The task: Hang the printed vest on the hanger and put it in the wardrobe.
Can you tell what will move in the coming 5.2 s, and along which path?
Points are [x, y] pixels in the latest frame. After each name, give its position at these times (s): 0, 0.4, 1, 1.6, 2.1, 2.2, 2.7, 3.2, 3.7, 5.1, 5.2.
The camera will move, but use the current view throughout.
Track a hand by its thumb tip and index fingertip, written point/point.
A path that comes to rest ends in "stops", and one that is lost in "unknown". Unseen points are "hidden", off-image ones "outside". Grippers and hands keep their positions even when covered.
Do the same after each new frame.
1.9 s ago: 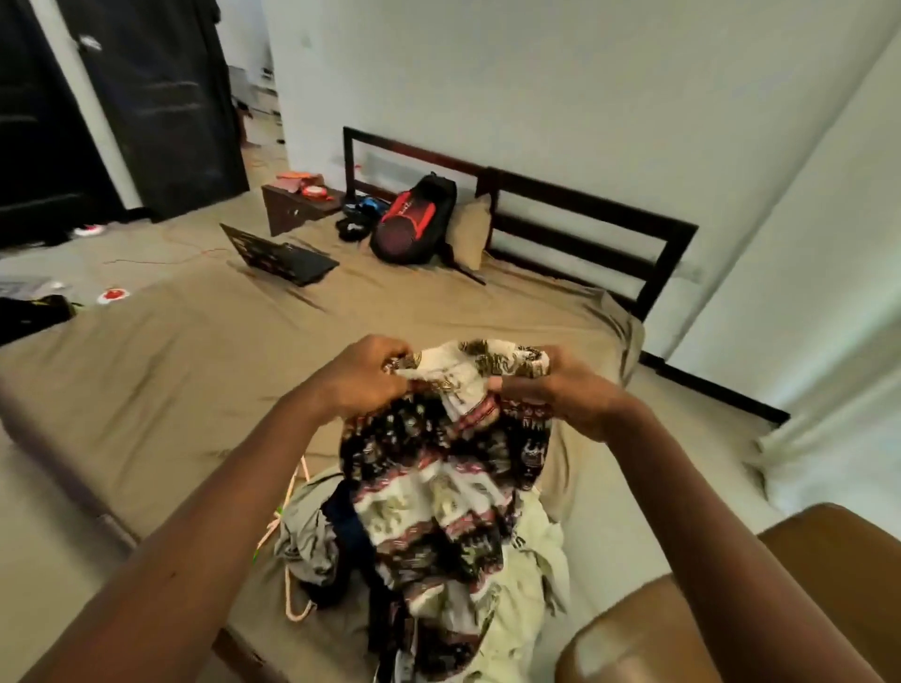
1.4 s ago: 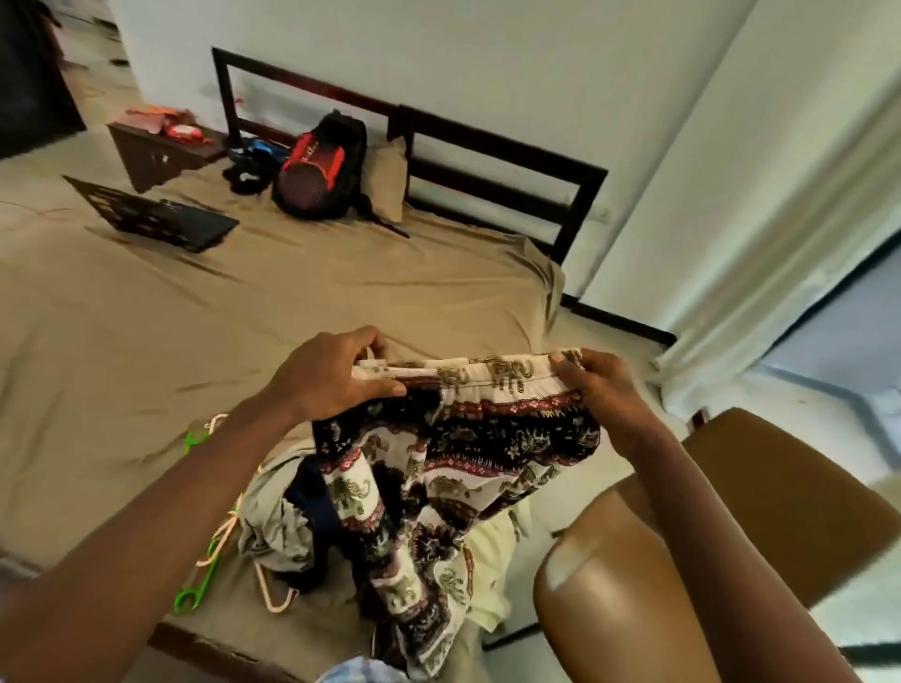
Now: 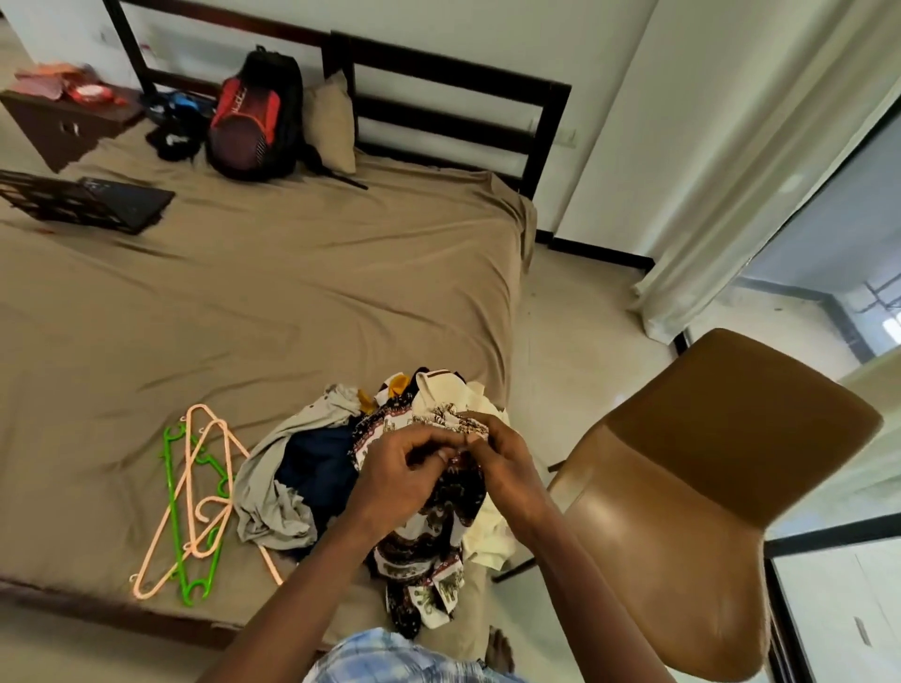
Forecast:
elephant-print garment: [429, 521] [465, 517] [477, 520] [471, 443] [456, 400] [414, 319] [416, 286] [366, 510] [353, 518] [330, 496] [328, 505]
left hand: [447, 450]/[463, 432] [515, 449]/[497, 420] [511, 428]/[514, 417] [465, 481]/[459, 477] [336, 329]/[344, 334] [282, 193]/[298, 199] [230, 355]/[248, 355] [325, 594]/[324, 594] [356, 612]/[337, 629] [322, 511]/[317, 515] [297, 518]/[295, 526]
right hand: [473, 435]/[456, 420] [528, 391]/[511, 396] [539, 421]/[526, 423] [544, 353]/[539, 347] [594, 299]/[576, 282] [592, 251]/[566, 234] [569, 286]/[544, 255] [506, 532]/[502, 520] [453, 521]/[448, 517] [350, 500]/[352, 494] [352, 504]/[354, 499]

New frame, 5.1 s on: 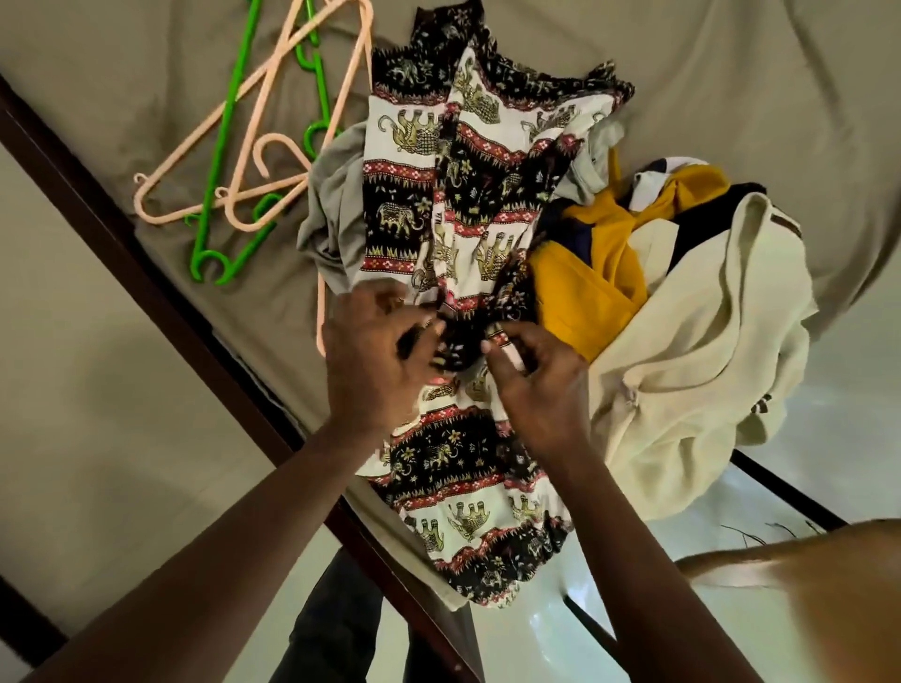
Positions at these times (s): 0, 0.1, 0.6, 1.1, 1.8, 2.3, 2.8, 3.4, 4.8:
elephant-print garment: [462, 303] [447, 311] [447, 310] [440, 316] [528, 492] hidden hidden hidden hidden
left hand: [436, 319]/[423, 313] [392, 294]/[381, 299] [363, 304]/[366, 316] [322, 312]/[325, 336] [273, 494]/[281, 543] unknown
right hand: [489, 339]/[497, 328] [485, 342]/[492, 334] [486, 323]/[494, 313] [539, 317]/[527, 317] outside/[766, 456] unknown

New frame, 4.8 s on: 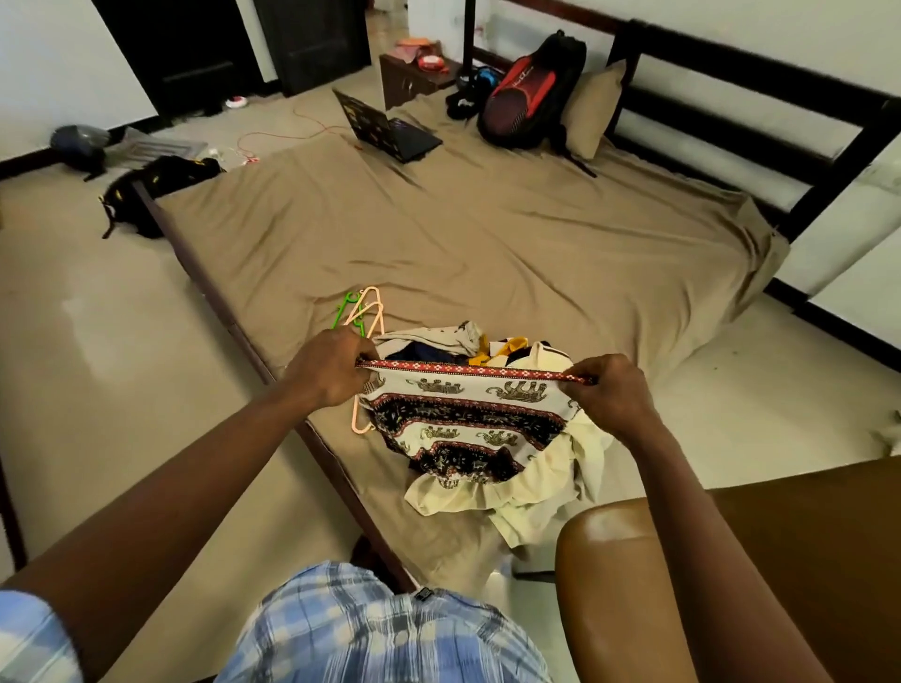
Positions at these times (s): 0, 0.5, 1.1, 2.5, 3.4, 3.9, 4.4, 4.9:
elephant-print garment: [467, 415] [439, 421] [409, 411] [403, 408] stops
peach plastic hanger: [366, 310] [366, 310] [366, 310] [363, 290] [420, 447] [377, 446] [417, 455] [390, 443]
left hand: [372, 376]/[378, 359] [339, 374]/[334, 367] [335, 357]/[332, 359] [344, 331]/[343, 328] [387, 488]/[387, 492] [364, 501]/[363, 515] [388, 505]/[385, 511] [383, 497]/[382, 504]
right hand: [561, 385]/[563, 376] [507, 328]/[521, 335] [428, 325]/[431, 330] [391, 369]/[404, 360] [455, 459]/[453, 458] [440, 459]/[450, 464] [477, 452]/[451, 450] [458, 454]/[480, 460]

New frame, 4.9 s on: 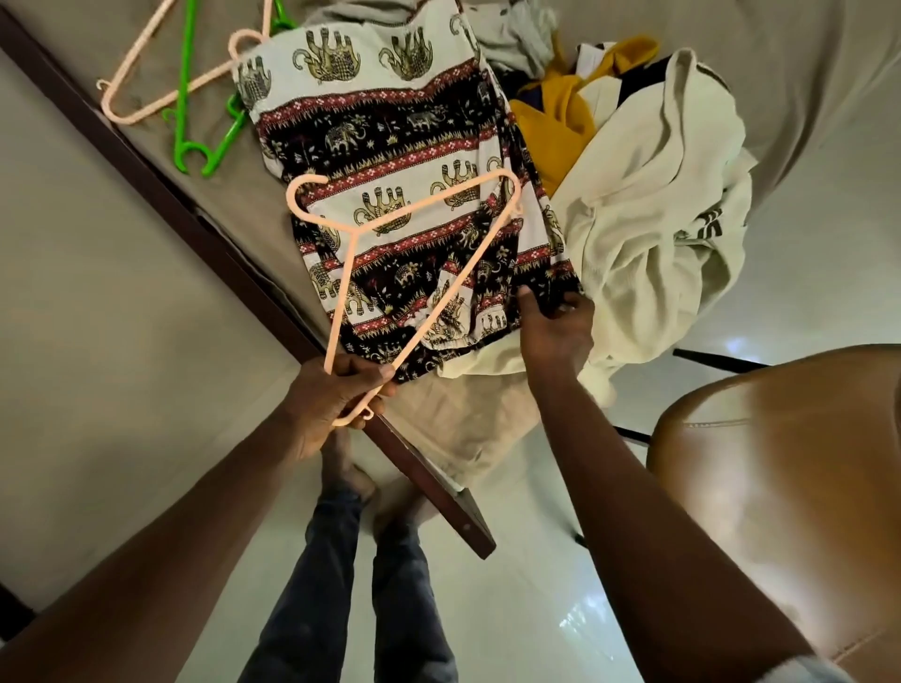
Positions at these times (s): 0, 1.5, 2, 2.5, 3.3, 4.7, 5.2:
elephant-print garment: [401, 197] hidden [395, 185] [405, 189] [408, 185] [412, 178] [407, 213]
peach plastic hanger: [394, 268] [449, 308] [430, 274] [421, 191] [393, 163] outside outside
left hand: [388, 371]/[387, 380] [403, 398]/[393, 406] [393, 388]/[386, 393] [360, 292]/[362, 278] [346, 196]/[350, 195] [245, 81]/[228, 76] [249, 65]/[261, 79]

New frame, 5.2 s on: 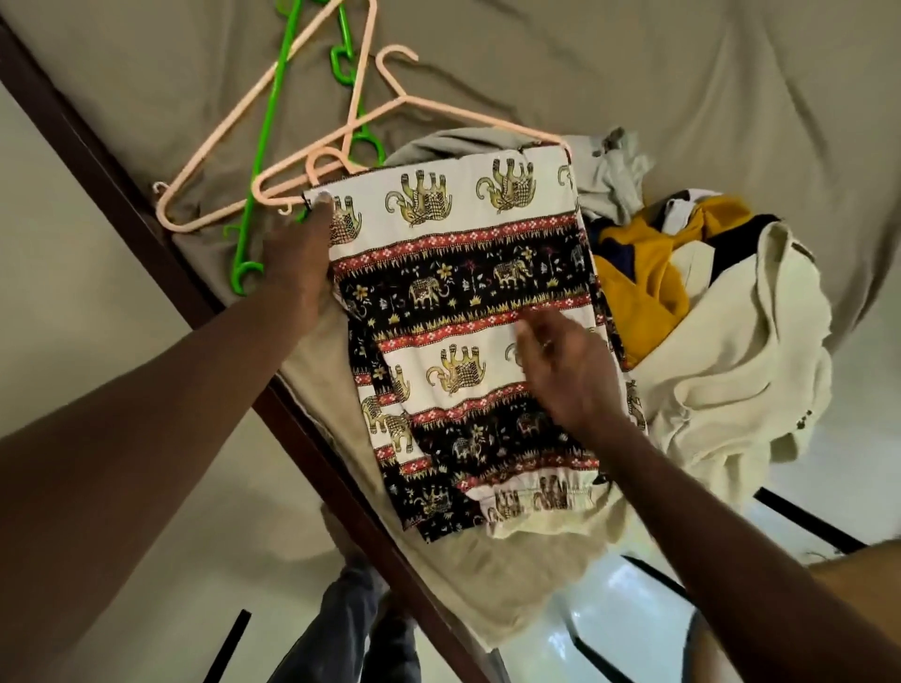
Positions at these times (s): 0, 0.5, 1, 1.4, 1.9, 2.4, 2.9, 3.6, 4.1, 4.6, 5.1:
elephant-print garment: [465, 338] [472, 347] [485, 349] [553, 473] hidden hidden hidden hidden hidden hidden hidden
peach plastic hanger: [411, 130] [401, 125] [423, 79] [547, 55] hidden hidden hidden hidden hidden hidden hidden
left hand: [330, 198]/[339, 209] [287, 168]/[256, 149] [268, 164]/[265, 161] outside unknown
right hand: [518, 320]/[519, 323] [542, 169]/[556, 177] [586, 182]/[583, 173] [887, 322]/[848, 274] unknown

